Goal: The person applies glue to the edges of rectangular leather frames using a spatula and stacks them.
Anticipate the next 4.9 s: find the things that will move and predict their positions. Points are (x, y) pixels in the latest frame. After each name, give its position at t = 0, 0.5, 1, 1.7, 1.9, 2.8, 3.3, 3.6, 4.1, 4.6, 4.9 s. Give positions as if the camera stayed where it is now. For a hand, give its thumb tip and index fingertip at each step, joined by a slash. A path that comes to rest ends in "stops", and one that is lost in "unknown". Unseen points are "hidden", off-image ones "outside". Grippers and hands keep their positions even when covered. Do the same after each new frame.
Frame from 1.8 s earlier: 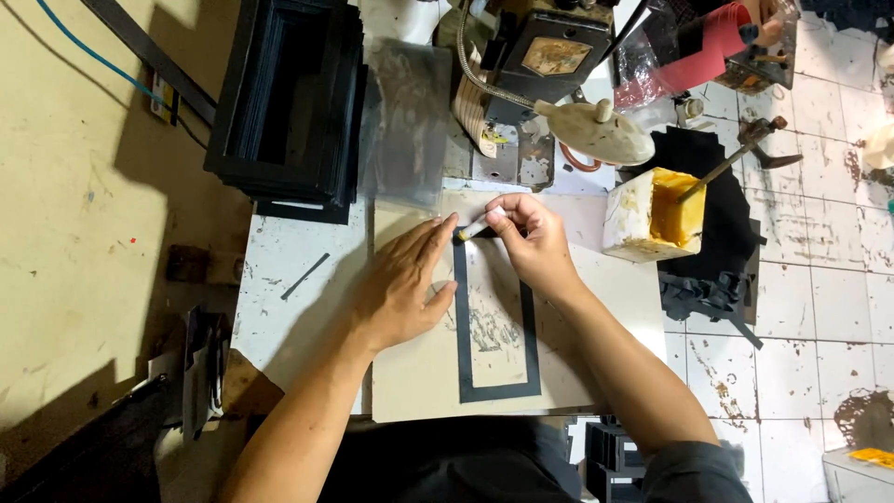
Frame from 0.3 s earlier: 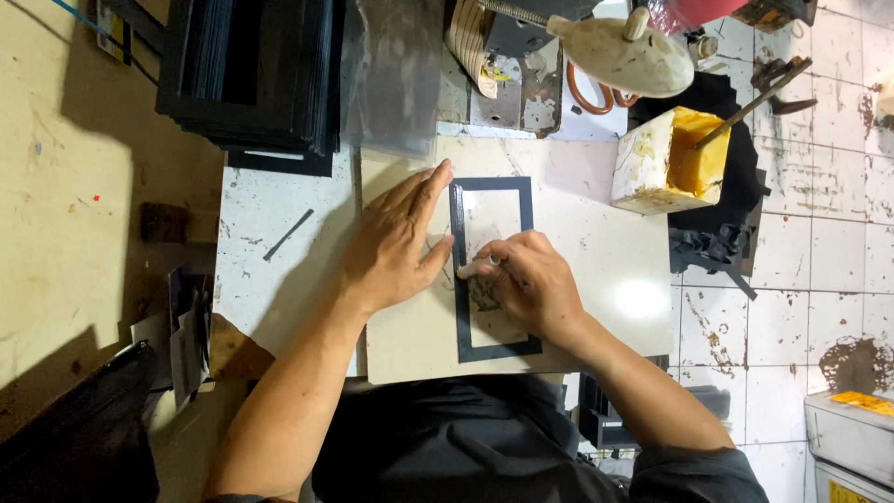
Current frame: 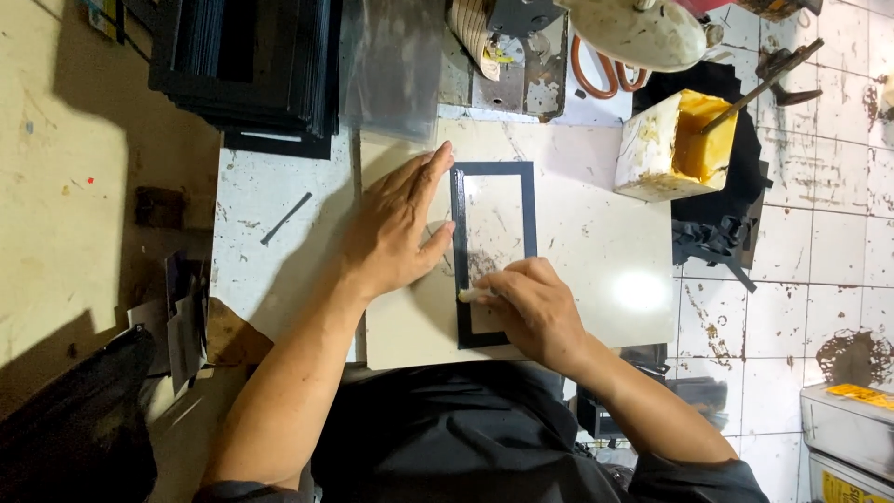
black rectangular leather frame: (496, 254) (496, 254) (480, 264) (535, 283) (530, 277) (530, 277) (530, 277) (524, 260) (490, 244) (502, 260) (507, 250)
small white glue spatula: (481, 293) (482, 335) (550, 289) (543, 252) (483, 246) (466, 293) (562, 311) (758, 148) (694, 134) (706, 147) (676, 198)
left hand: (450, 223)/(440, 146) (447, 221)/(438, 137) (452, 187)/(490, 139) (435, 281)/(446, 253) (433, 234)/(426, 196) (442, 232)/(422, 181) (437, 231)/(425, 175) (501, 320)/(510, 285) (447, 252)/(416, 194) (449, 231)/(445, 154) (457, 221)/(457, 146)
right hand: (484, 301)/(481, 284) (480, 347)/(479, 330) (572, 289)/(565, 273) (557, 258)/(556, 240) (494, 251)/(487, 231) (480, 303)/(466, 288) (593, 323)/(588, 310) (774, 152)/(776, 144) (702, 130)/(709, 114) (722, 136)/(717, 129) (693, 179)/(679, 172)

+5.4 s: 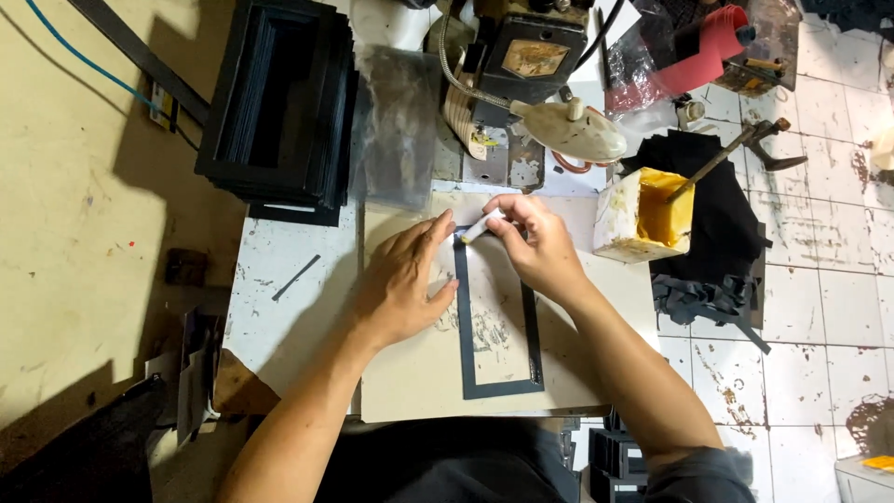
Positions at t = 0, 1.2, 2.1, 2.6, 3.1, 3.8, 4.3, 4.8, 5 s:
black rectangular leather frame: (499, 310) (499, 310) (499, 310) (497, 304) (506, 316) (524, 324) stops
small white glue spatula: (481, 226) (481, 316) (578, 344) (671, 202) (680, 211) (478, 300) (457, 304) (463, 350) (466, 365)
left hand: (454, 286)/(443, 209) (452, 281)/(440, 209) (451, 273)/(433, 197) (499, 386)/(501, 372) (451, 372)/(420, 305) (441, 305)/(431, 242) (438, 300)/(420, 238) stops
right hand: (489, 222)/(488, 211) (494, 322)/(484, 301) (600, 351)/(597, 343) (669, 199)/(671, 185) (684, 203)/(684, 192) (487, 302)/(479, 286) (472, 304)/(464, 288) (482, 364)/(469, 348) (485, 391)/(467, 365)

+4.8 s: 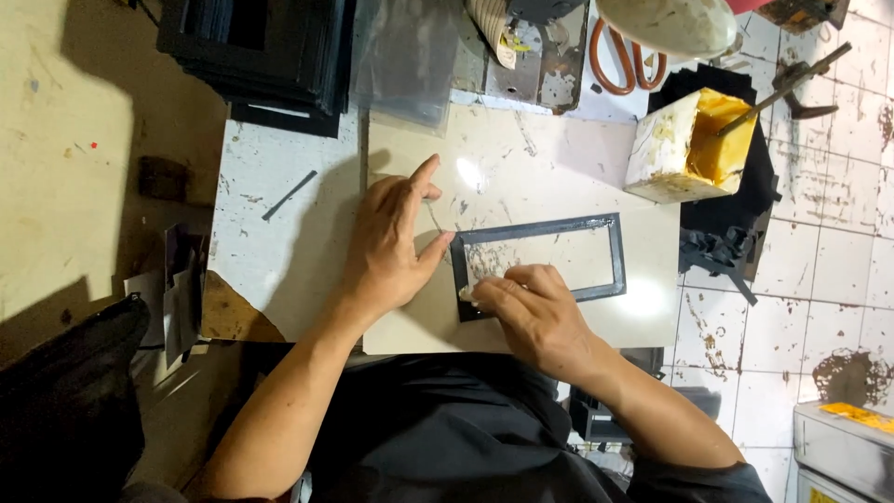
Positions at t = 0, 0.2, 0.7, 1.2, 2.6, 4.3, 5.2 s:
black rectangular leather frame: (539, 267) (539, 267) (533, 261) (524, 277) (506, 308) stops
small white glue spatula: (475, 292) (478, 308) (591, 192) (583, 126) (595, 154) stops
clear plastic sheet: hidden hidden hidden hidden (436, 29) (455, 38) hidden
left hand: (449, 240)/(432, 160) (449, 238)/(433, 158) (456, 251)/(458, 204) (469, 320)/(463, 301) (452, 84)/(439, 91) (423, 16)/(420, 33) unknown
right hand: (490, 307)/(478, 289) (492, 335)/(476, 307) (606, 218)/(610, 203) (572, 172)/(573, 134) (525, 180)/(525, 151) (469, 97)/(466, 97) (484, 120)/(481, 126)

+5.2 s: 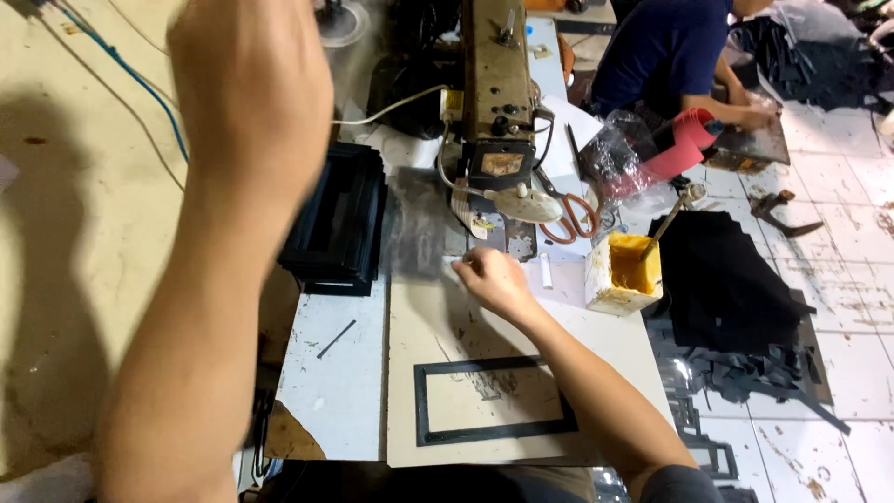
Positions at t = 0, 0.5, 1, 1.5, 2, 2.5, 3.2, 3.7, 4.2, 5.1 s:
clear plastic sheet: (349, 91) (484, 412) (489, 411) (496, 414) (496, 415) (494, 415) (489, 412) (488, 412) (485, 412) (491, 407)
left hand: (282, 44)/(301, 24) (398, 420)/(393, 392) (417, 438)/(419, 437) (429, 427)/(421, 443) (428, 429)/(420, 444) (428, 426)/(419, 441) (423, 428)/(413, 438) (423, 427)/(411, 439) (424, 429)/(409, 443) (519, 470)/(521, 435)
right hand: (457, 264)/(458, 268) (576, 410)/(569, 406) (570, 418)/(565, 405) (578, 416)/(581, 400) (576, 416)/(581, 401) (574, 417)/(577, 400) (569, 413)/(583, 408) (565, 411)/(579, 408) (561, 410)/(578, 408) (539, 433)/(574, 384)

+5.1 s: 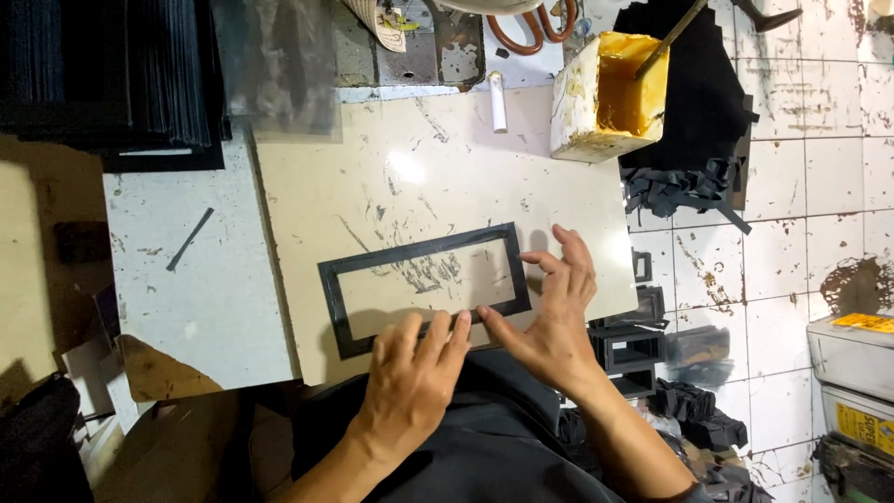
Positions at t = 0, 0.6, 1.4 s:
left hand: (459, 354)/(461, 319) (351, 390)/(328, 364) (347, 371)/(329, 354)
right hand: (483, 311)/(527, 255) (483, 311)/(524, 249) (330, 298)/(344, 204)

